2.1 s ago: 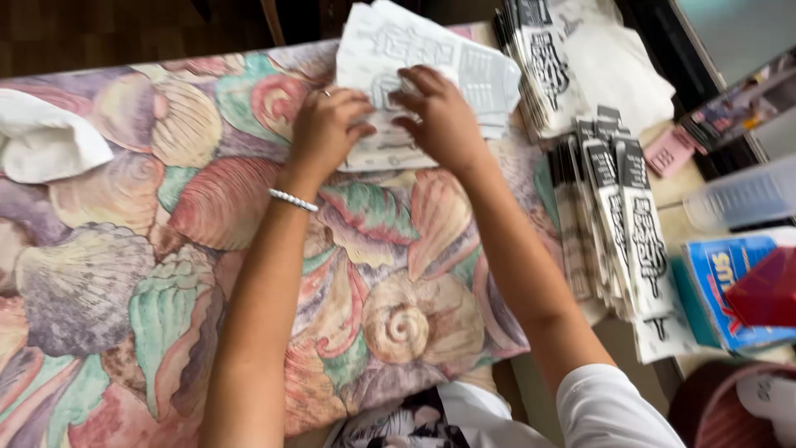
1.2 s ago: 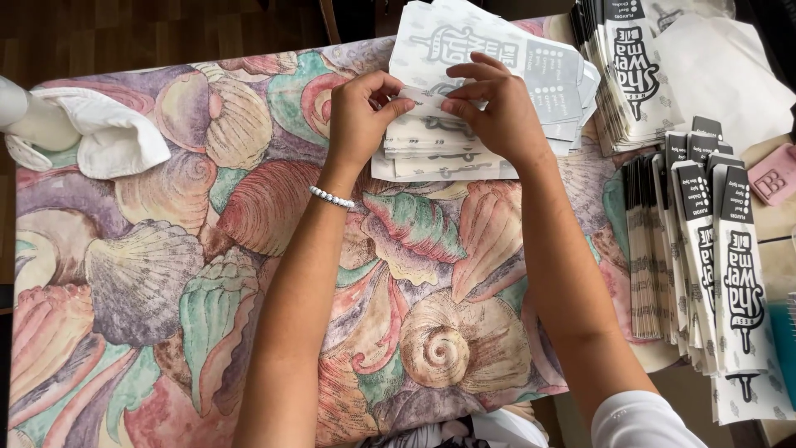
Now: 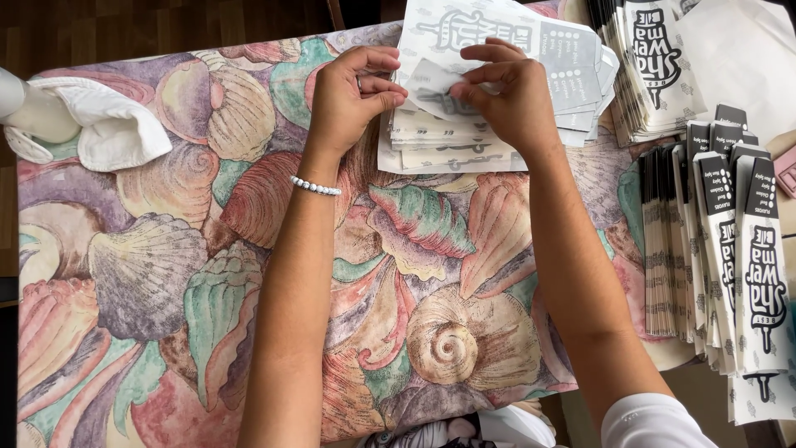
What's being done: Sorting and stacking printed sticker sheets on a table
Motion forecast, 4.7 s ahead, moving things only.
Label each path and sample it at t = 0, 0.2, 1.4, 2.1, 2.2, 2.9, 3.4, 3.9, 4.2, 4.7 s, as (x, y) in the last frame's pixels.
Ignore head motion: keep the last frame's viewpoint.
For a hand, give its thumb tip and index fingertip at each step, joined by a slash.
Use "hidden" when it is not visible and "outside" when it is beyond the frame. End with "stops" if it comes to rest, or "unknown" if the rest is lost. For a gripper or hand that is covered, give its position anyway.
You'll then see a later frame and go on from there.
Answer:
printed shawarma paper wrapper: (498, 56) (496, 55) (500, 54) (528, 7) (534, 29) (404, 179) (409, 174) (418, 178) (417, 188) (409, 193)
left hand: (406, 97)/(395, 68) (408, 94)/(399, 65) (421, 97)/(424, 83) outside/(432, 9) (432, 27)/(430, 22) (340, 214)/(290, 164) (334, 211)/(342, 193) (350, 217)/(355, 195) stops
right hand: (450, 89)/(457, 83) (429, 118)/(441, 92) (472, 81)/(464, 66) (450, 92)/(477, 75) (445, 96)/(467, 79) (457, 183)/(468, 172) (487, 182)/(496, 133) (476, 190)/(486, 155) (504, 176)/(525, 130) (449, 150)/(449, 146)

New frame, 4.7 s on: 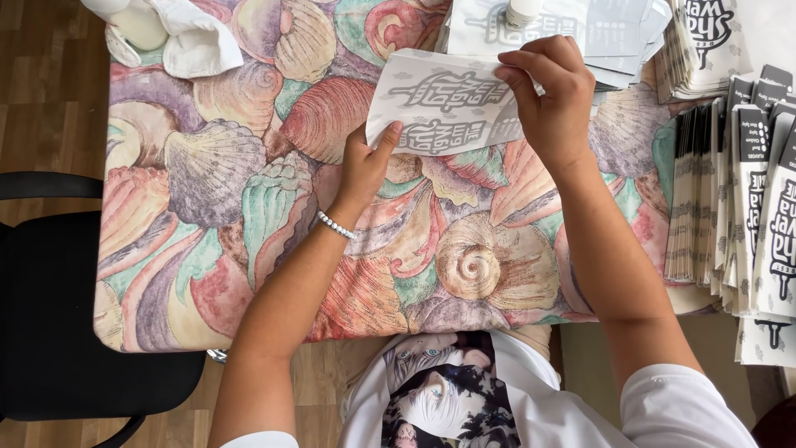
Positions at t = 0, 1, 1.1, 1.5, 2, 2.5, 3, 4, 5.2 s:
printed shawarma paper wrapper: (458, 107) (472, 242) (469, 241) (472, 245) (472, 246) (471, 245) (469, 246) (479, 247) (481, 247)
left hand: (398, 125)/(404, 114) (414, 182)/(416, 179) (411, 182)/(414, 180) (410, 184)/(411, 183) (408, 184)/(413, 185) (415, 185)/(416, 190) (360, 185)/(371, 187) (425, 215)/(439, 187) (433, 216)/(463, 187)
right hand: (501, 61)/(502, 57) (475, 183)/(472, 181) (474, 182)/(471, 180) (485, 188)/(488, 188) (489, 190)/(462, 185) (480, 190)/(450, 188) (482, 194)/(443, 189) (544, 180)/(524, 187) (536, 197)/(515, 191)

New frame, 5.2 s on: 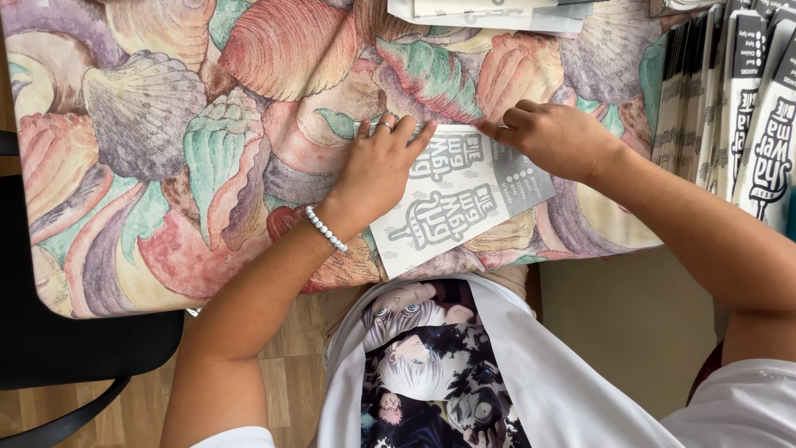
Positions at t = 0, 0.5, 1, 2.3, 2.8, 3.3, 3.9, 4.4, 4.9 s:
printed shawarma paper wrapper: (454, 190) (453, 190) (455, 188) (444, 188) (439, 192) (441, 189) (508, 137) (484, 76) (501, 143)
left hand: (402, 159)/(433, 124) (408, 148)/(436, 130) (409, 153)/(441, 126) (406, 147)/(429, 132) (394, 149)/(416, 131) (458, 170)/(453, 114) (485, 117)/(476, 100) (442, 93)/(446, 72) (376, 132)/(383, 94)
right hand: (512, 133)/(489, 127) (509, 132)/(486, 132) (578, 143)/(571, 141) (512, 142)/(505, 140) (456, 138)/(447, 138) (536, 137)/(528, 137) (650, 83)/(643, 45) (532, 126)/(539, 97) (510, 74)/(516, 63)

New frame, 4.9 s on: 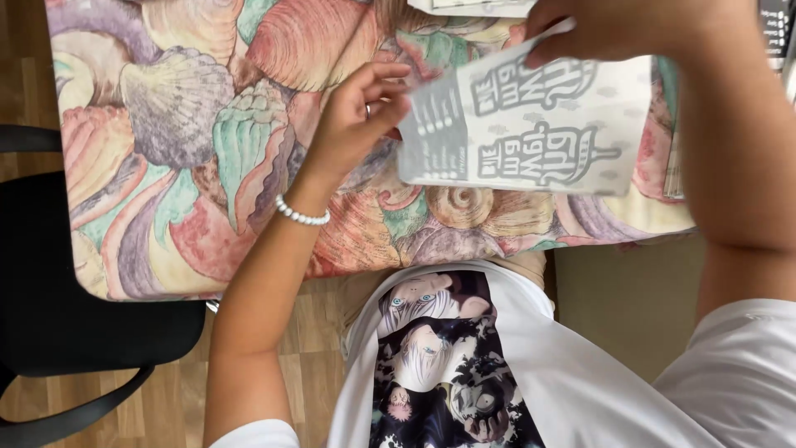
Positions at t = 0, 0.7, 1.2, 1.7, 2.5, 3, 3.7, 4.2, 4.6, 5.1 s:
printed shawarma paper wrapper: (522, 124) (493, 132) (500, 148) (500, 150) (492, 152) (493, 149) (492, 150) (487, 149) (500, 144) (495, 150)
left hand: (403, 110)/(407, 77) (409, 142)/(416, 137) (417, 189)/(422, 185) (418, 189)/(421, 187) (413, 190)/(421, 191) (418, 190)/(424, 194) (418, 189)/(426, 190) (416, 187)/(429, 180) (415, 187)/(433, 176) (413, 192)/(446, 175)
right hand: (531, 58)/(536, 48) (457, 192)/(455, 186) (464, 204)/(465, 197) (461, 184)/(460, 183) (480, 183)/(478, 184) (529, 178)/(527, 177) (538, 174)/(538, 175) (494, 165)/(491, 165) (440, 150)/(438, 157) (589, 92)/(573, 93)

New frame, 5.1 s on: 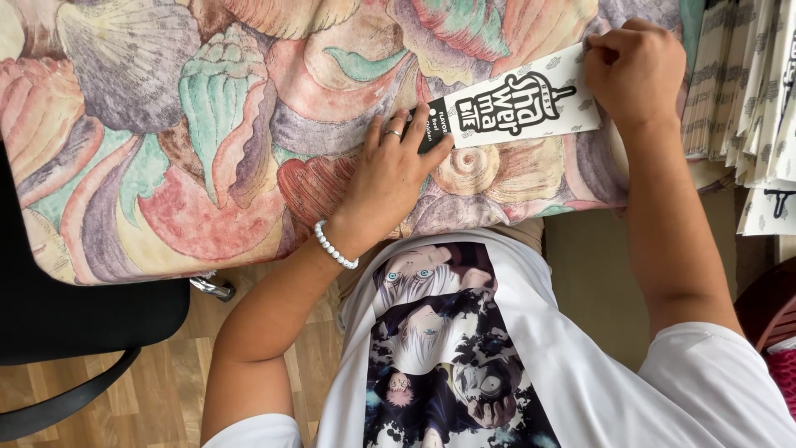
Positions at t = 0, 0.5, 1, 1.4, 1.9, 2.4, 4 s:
printed shawarma paper wrapper: (500, 108) (493, 105) (501, 105) (501, 106) (493, 106) (496, 103) (526, 160)
left hand: (411, 158)/(448, 138) (422, 157)/(455, 136) (427, 148)/(437, 148) (429, 147)/(448, 135) (430, 147)/(450, 127) (443, 171)/(486, 127) (505, 154)/(511, 154)
right hand: (602, 41)/(584, 42) (557, 135)/(535, 130) (565, 131)/(554, 133) (560, 126)/(550, 126) (521, 87)/(499, 79) (544, 139)/(522, 130) (537, 181)/(550, 161)

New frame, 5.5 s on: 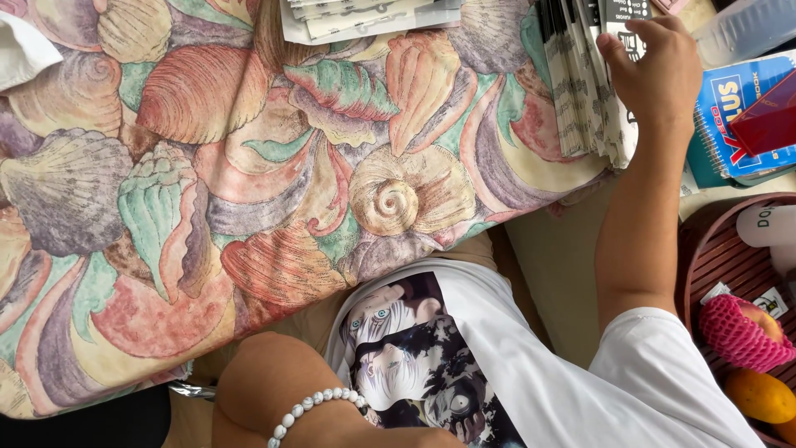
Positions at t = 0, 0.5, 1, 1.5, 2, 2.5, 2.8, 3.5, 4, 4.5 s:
bundle of folded printed wrappers: (618, 81) (623, 83) (625, 82) (630, 83) (634, 63) (446, 33) (441, 65) (448, 53) (438, 59) (434, 47)
right hand: (600, 36)/(627, 25) (577, 52)/outside (588, 61)/outside (595, 58)/outside (664, 3)/outside (415, 15)/outside (455, 85)/(490, 5) (447, 99)/(439, 89) (441, 103)/(434, 102) (430, 100)/(426, 101)

